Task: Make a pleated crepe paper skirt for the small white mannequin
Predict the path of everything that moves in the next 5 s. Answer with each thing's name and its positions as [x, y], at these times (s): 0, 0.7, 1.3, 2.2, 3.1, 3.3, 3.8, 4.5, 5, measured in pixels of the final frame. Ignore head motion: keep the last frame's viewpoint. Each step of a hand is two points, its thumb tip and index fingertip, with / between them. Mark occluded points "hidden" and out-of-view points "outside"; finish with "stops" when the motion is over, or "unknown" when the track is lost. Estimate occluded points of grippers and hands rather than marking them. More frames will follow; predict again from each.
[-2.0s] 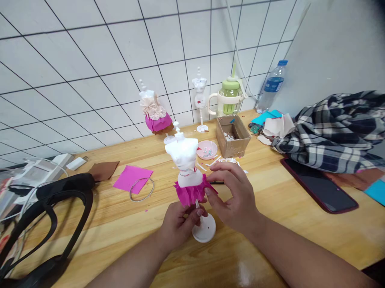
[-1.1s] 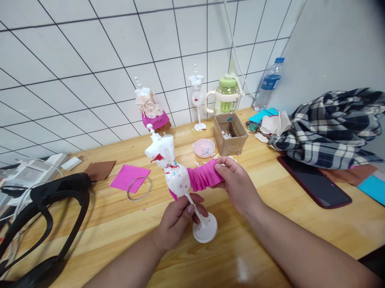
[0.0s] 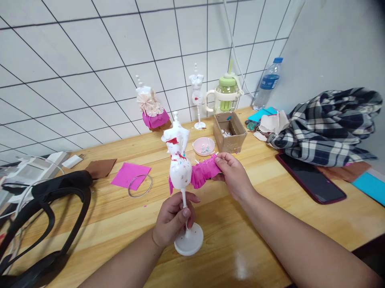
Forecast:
small white mannequin on a stand: [180, 173] [177, 172] [172, 169] [190, 175] [188, 174] [186, 170] [189, 166] [182, 166] [172, 169]
pleated magenta crepe paper strip: [206, 170] [204, 168] [204, 166] [205, 181] [214, 180] [215, 182] [215, 180] [210, 180] [201, 171]
left hand: [189, 211]/[197, 202] [186, 206]/[194, 200] [183, 202]/[191, 196] [191, 209]/[201, 206] [190, 207]/[196, 205] [193, 201]/[197, 197] [197, 192]/[198, 185] [185, 186]/[188, 190] [179, 191]/[189, 193]
right hand: [214, 157]/[215, 160] [217, 155]/[218, 157] [225, 157]/[225, 154] [214, 163]/[207, 157] [212, 167]/[217, 172] [210, 169]/[215, 174] [212, 167]/[216, 171] [210, 166]/[215, 172] [207, 169]/[203, 161]

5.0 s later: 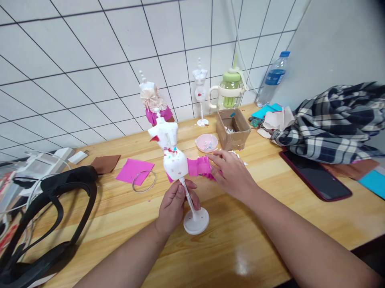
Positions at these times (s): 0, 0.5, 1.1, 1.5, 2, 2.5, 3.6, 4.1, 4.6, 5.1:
small white mannequin on a stand: [176, 165] [188, 166] [187, 169] [181, 164] [183, 172] [186, 176] stops
pleated magenta crepe paper strip: [205, 167] [212, 170] stops
left hand: [183, 186]/[193, 188] [191, 190]/[196, 192] [189, 192]/[200, 196] [186, 185]/[193, 193] [195, 195]/[201, 203] [196, 198]/[202, 209] [197, 197]/[203, 208] [196, 198]/[203, 208] [198, 197]/[205, 195] [197, 196]/[207, 196]
right hand: [210, 165]/[207, 157] [193, 204]/[207, 166] [202, 180]/[207, 159] [208, 195]/[202, 196] [199, 191]/[201, 176] [203, 185]/[205, 180] [205, 188]/[208, 182] [203, 194]/[206, 191] [207, 185]/[204, 186] [205, 186]/[208, 182]

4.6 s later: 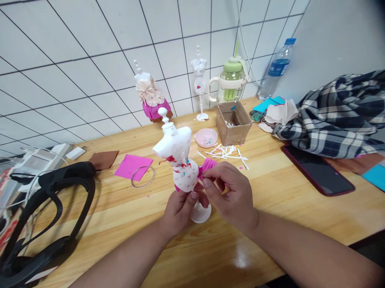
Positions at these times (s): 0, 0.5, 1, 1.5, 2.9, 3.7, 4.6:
small white mannequin on a stand: [185, 172] [184, 171] [185, 171] [190, 170] [176, 167] [182, 173] [184, 177]
right hand: [205, 180]/[202, 181] [204, 181]/[206, 178] [204, 181]/[203, 179] [205, 181]/[210, 189] [205, 190]/[190, 179] [204, 181]/[205, 181] [205, 183]/[210, 179]

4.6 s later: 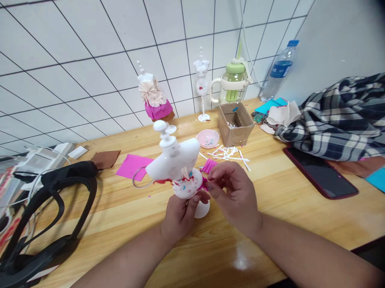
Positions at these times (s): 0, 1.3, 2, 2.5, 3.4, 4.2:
small white mannequin on a stand: [185, 178] [191, 180] [196, 182] [191, 180] [178, 165] [193, 175]
left hand: [198, 195]/[207, 198] [203, 199]/[208, 196] [203, 198]/[206, 201] [201, 195]/[208, 194] [188, 189]/[198, 202] [193, 192]/[198, 186]
right hand: [207, 184]/[213, 180] [207, 179]/[204, 182] [210, 179]/[214, 184] [213, 180]/[208, 184] [211, 194]/[197, 190] [204, 195]/[207, 196]

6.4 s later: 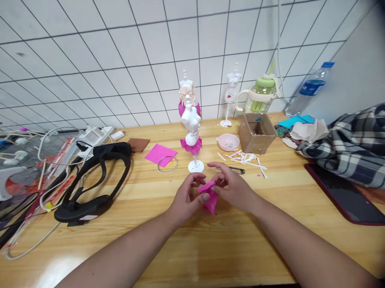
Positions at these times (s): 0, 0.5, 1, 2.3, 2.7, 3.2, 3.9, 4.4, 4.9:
pleated magenta crepe paper strip: [209, 197] [214, 205] [210, 201] [214, 205] [215, 203] [213, 202] [203, 194] [202, 186] [201, 184]
left hand: [210, 193]/[206, 181] [206, 188]/[204, 190] [203, 186]/[201, 187] [205, 190]/[207, 190] [207, 190]/[208, 189] [208, 189]/[207, 185] [199, 179]/[201, 180] [187, 171]/[188, 168] [183, 169]/[185, 164]
right hand: [212, 188]/[207, 167] [209, 190]/[206, 173] [209, 186]/[207, 186] [212, 189]/[211, 190] [212, 187]/[213, 189] [211, 184]/[208, 187] [207, 191]/[207, 187] [210, 191]/[210, 191] [211, 190]/[211, 189]

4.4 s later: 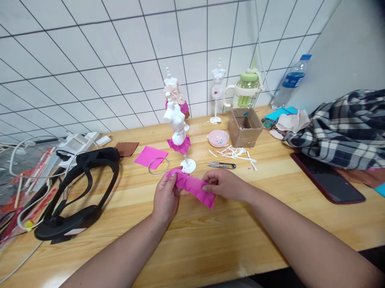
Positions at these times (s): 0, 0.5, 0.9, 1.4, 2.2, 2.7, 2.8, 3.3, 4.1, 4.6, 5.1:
small white mannequin on a stand: [179, 136] [179, 136] [179, 136] [179, 136] [179, 136] [179, 136] [179, 136] [179, 136] [176, 141] [174, 129] [191, 131]
pleated magenta crepe paper strip: [193, 186] [193, 184] [191, 185] [189, 185] [199, 187] [182, 192] [179, 193] [185, 174] [224, 130] [243, 110] [243, 110]
left hand: [177, 172]/[179, 168] [174, 170]/[176, 164] [173, 171]/[175, 164] [169, 170]/[172, 164] [192, 182]/[196, 176] [193, 197]/[196, 190] [192, 205]/[196, 192] [187, 204]/[195, 171] [188, 159]/[190, 160] [184, 159]/[190, 160] [190, 162]/[196, 168]
right hand: [203, 190]/[203, 190] [203, 188]/[204, 188] [203, 188]/[204, 188] [202, 190]/[203, 189] [201, 184]/[202, 184] [191, 205]/[178, 187] [191, 200]/[175, 190] [195, 192]/[182, 188] [247, 107]/[243, 104] [225, 123]/[220, 124] [198, 148]/[208, 159]

